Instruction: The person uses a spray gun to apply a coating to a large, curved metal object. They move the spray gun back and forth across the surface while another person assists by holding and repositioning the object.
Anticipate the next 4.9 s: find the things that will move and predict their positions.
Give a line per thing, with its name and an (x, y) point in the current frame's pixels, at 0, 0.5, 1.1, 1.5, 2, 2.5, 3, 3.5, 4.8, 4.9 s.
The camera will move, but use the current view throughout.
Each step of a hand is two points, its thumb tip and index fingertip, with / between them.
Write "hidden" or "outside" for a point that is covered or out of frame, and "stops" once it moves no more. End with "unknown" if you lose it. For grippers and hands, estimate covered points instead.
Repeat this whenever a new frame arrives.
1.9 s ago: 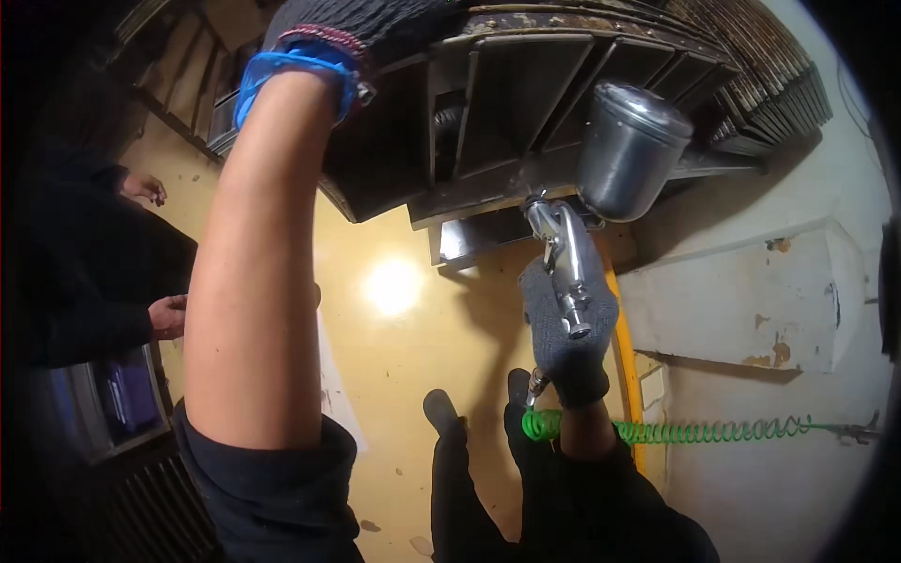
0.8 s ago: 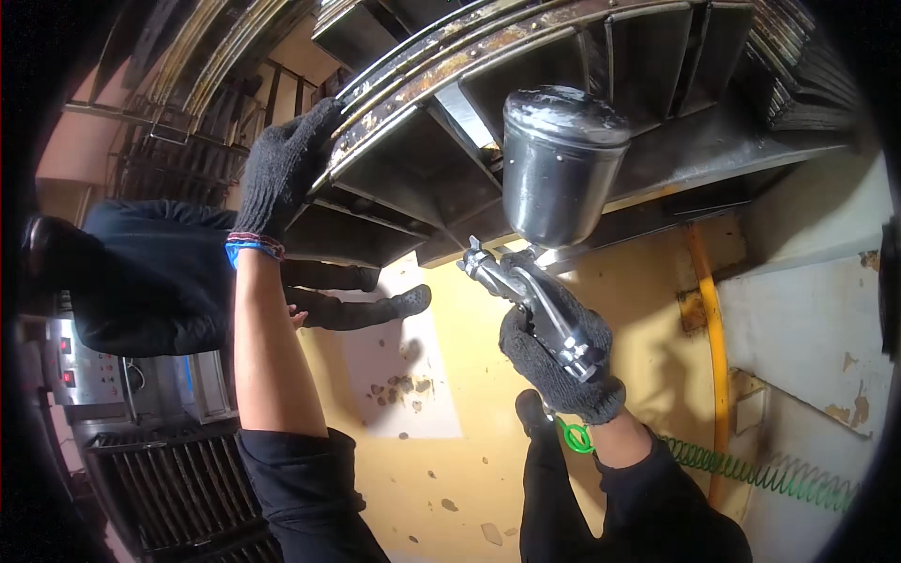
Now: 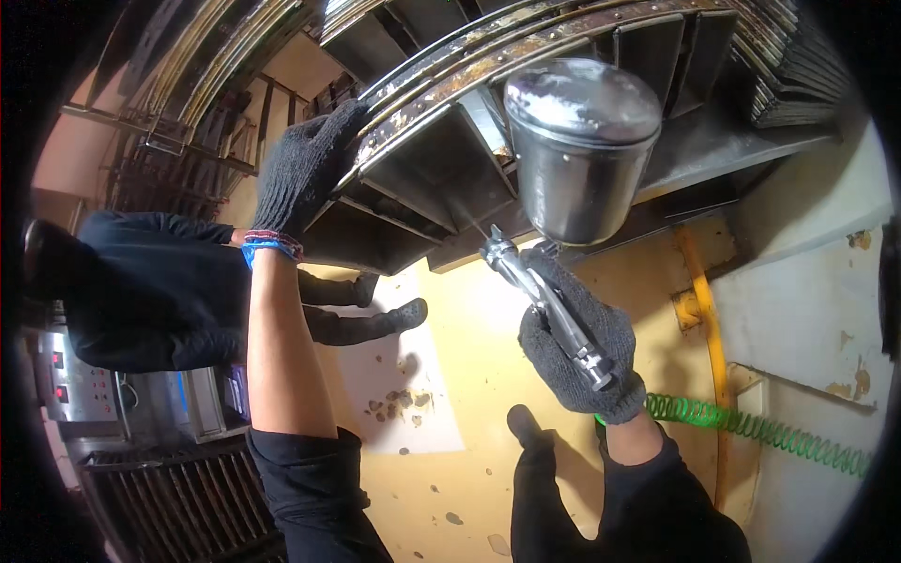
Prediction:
metal spray gun with cup: (556, 246) (553, 292) (480, 295) (451, 309) (440, 309) (456, 309) (454, 307) (426, 296) (463, 321) (459, 310)
worn five-loaf pan strip: (486, 127) (437, 174) (383, 205) (390, 204) (393, 211) (379, 212) (394, 206) (385, 190) (421, 170) (421, 164)
left hand: (347, 131)/(353, 117) (347, 122)/(358, 100) (318, 120)/(327, 155) (322, 118)/(330, 137) (323, 118)/(334, 131) (322, 121)/(331, 163) (332, 110)/(335, 165) (318, 150)/(327, 123) (337, 152)/(350, 122) (343, 149)/(350, 132)
right hand: (535, 325)/(526, 270) (526, 344)/(529, 303) (447, 391)/(445, 356) (434, 362)/(432, 330) (427, 353)/(424, 325) (439, 357)/(438, 312) (439, 365)/(442, 314) (405, 369)/(406, 307) (437, 380)/(433, 339) (426, 376)/(422, 333)

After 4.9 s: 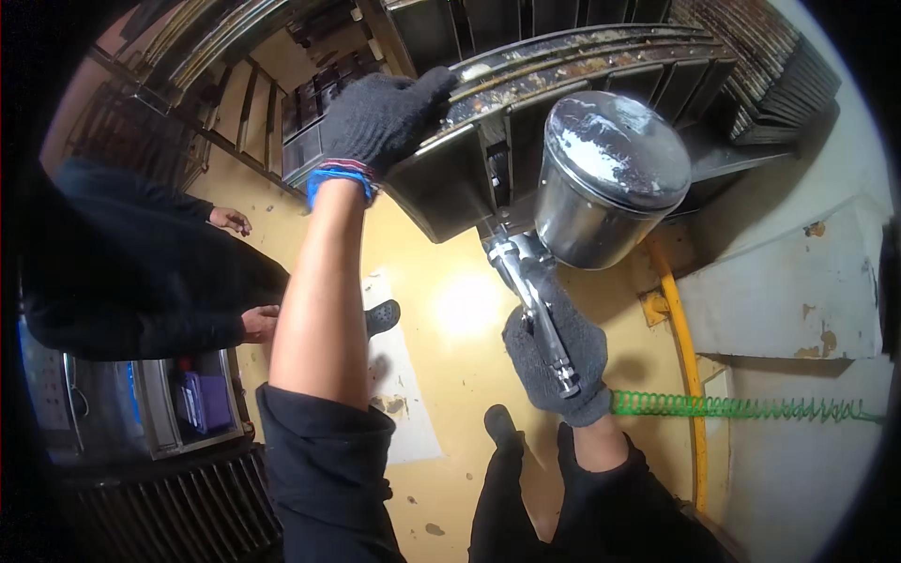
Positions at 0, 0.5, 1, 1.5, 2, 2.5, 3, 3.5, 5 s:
metal spray gun with cup: (556, 260) (652, 236) (735, 181) (790, 153) (792, 160) (790, 97) (713, 60) (699, 53) (665, 66)
worn five-loaf pan strip: (532, 127) (572, 126) (549, 130) (542, 130) outside stops
gold-strapped five-loaf pan strip: hidden (534, 21) (534, 21) (534, 21) (533, 31) (556, 84) (556, 87) (535, 109) (550, 103)
left hand: (435, 100)/(431, 89) (465, 94)/(436, 121) (422, 105)/(404, 126) (392, 114)/(372, 114) (530, 1)/outside (533, 32)/(535, 35) (491, 60)/(489, 38) (406, 104)/(381, 110) (406, 114)/(389, 111)
right hand: (511, 335)/(519, 284) (606, 297)/(627, 237) (709, 223)/(716, 181) (774, 182)/(775, 150) (793, 190)/(783, 174) (801, 125)/(791, 116) (705, 77)/(701, 65) (691, 70)/(687, 54) (653, 85)/(650, 67)

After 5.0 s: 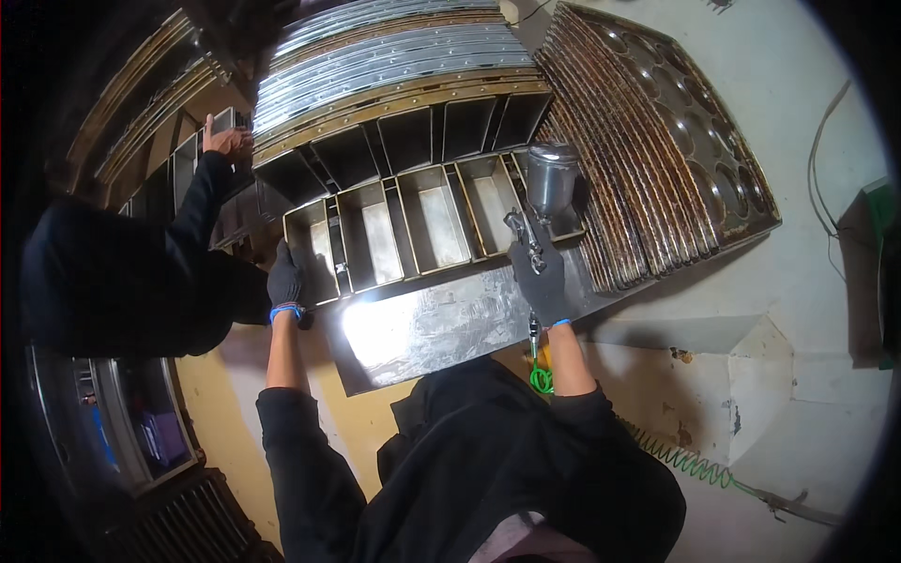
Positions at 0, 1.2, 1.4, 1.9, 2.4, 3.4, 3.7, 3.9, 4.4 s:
metal spray gun with cup: (538, 220) (444, 249) (403, 256) (400, 268) (330, 284) (438, 320) (517, 348) (581, 353) (617, 390)
left hand: (296, 252)/(284, 241) (309, 266)/(298, 255) (310, 264)/(300, 253) (309, 260)/(304, 252) (317, 270)/(306, 252) (387, 339)/(415, 301) (464, 387)/(482, 333) (527, 413)/(542, 363) (559, 474)/(565, 448)
right hand: (515, 249)/(521, 219) (421, 282)/(426, 249) (387, 292)/(392, 255) (383, 301)/(392, 267) (321, 320)/(321, 286) (432, 415)/(454, 388) (544, 457)/(568, 428) (587, 451)/(602, 429) (609, 469)/(640, 452)

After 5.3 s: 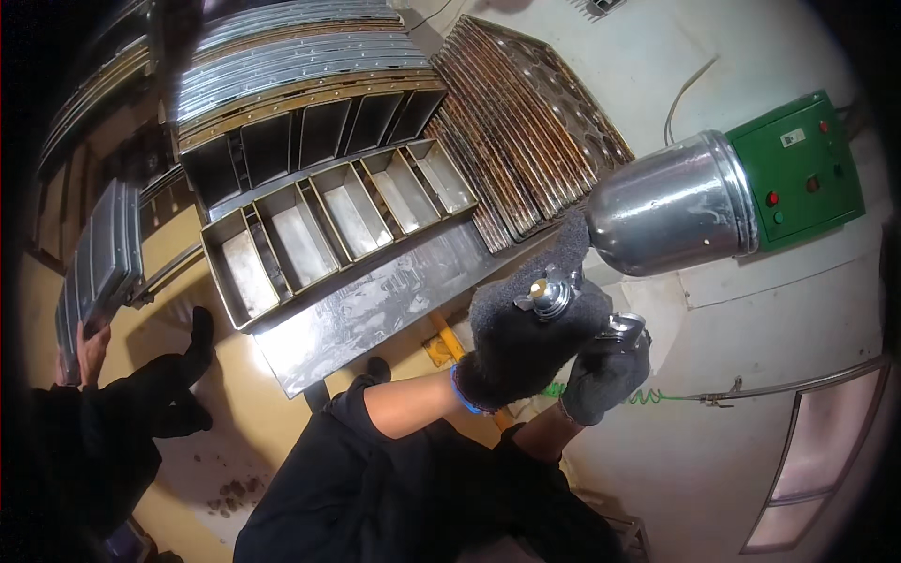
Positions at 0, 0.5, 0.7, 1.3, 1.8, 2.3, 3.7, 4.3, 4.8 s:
metal spray gun with cup: (598, 260) (604, 238) (612, 231) (608, 205) (593, 210) (588, 227) (546, 255) (539, 242) (530, 240)
left hand: (598, 305)/(594, 238) (600, 299)/(608, 274) (611, 289)/(618, 261) (612, 245)/(603, 200) (579, 224)/(590, 218) (589, 250)/(590, 239) (534, 261)/(532, 260) (524, 262)/(519, 242) (529, 255)/(515, 234)
right hand: (608, 331)/(608, 325) (614, 301)/(609, 297) (616, 294)/(616, 288) (621, 273)/(621, 262) (595, 258)/(600, 250) (612, 284)/(603, 270) (563, 313)/(568, 294) (563, 303)/(570, 286) (561, 302)/(572, 283)

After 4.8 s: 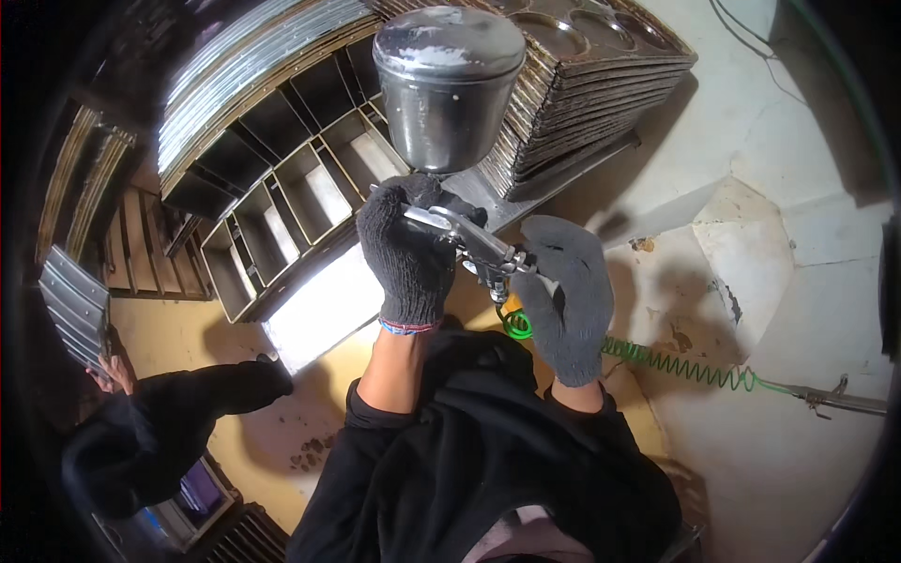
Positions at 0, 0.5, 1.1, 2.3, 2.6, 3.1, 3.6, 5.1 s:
metal spray gun with cup: (443, 190) (446, 193) (489, 200) (332, 278) (266, 324) (432, 335) (538, 304) (515, 249)
gold-strapped five-loaf pan strip: (313, 200) (313, 200) (313, 200) (352, 251) (348, 248) (348, 257) (357, 252) (328, 260)
left hand: (462, 210)/(428, 185) (383, 192)/(420, 179) (413, 204)/(385, 176) (278, 357)/(263, 354) (278, 357)/(263, 350) (303, 240)/(294, 223) (285, 242)/(286, 236) (268, 293)/(253, 268)
right hand: (512, 282)/(531, 249) (512, 294)/(534, 248) (465, 266)/(472, 218) (350, 326)/(327, 290) (288, 368)/(264, 332) (417, 384)/(415, 350) (508, 348)/(517, 317) (475, 293)/(487, 271)

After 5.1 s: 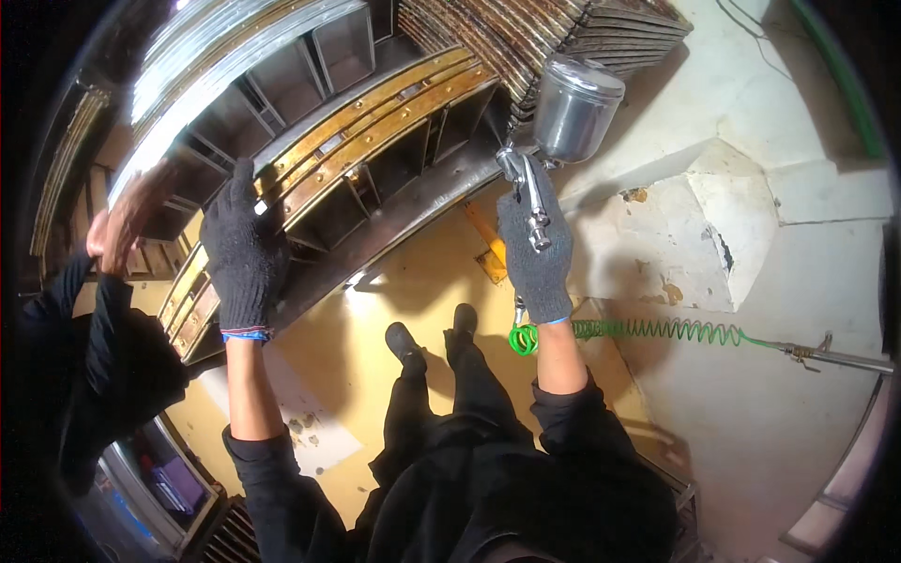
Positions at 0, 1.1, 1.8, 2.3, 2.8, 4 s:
metal spray gun with cup: (546, 162) (536, 175) (520, 201) (508, 198) (503, 196) (529, 162)
left hand: (267, 208)/(254, 176) (239, 216)/(241, 174) (228, 220)/(231, 182) (218, 233)/(232, 184) (212, 239)/(218, 190) (211, 243)/(217, 194)
right hand: (504, 204)/(516, 185) (502, 214)/(518, 180) (503, 241)/(504, 217) (498, 238)/(497, 211) (495, 237)/(490, 207) (517, 211)/(519, 180)

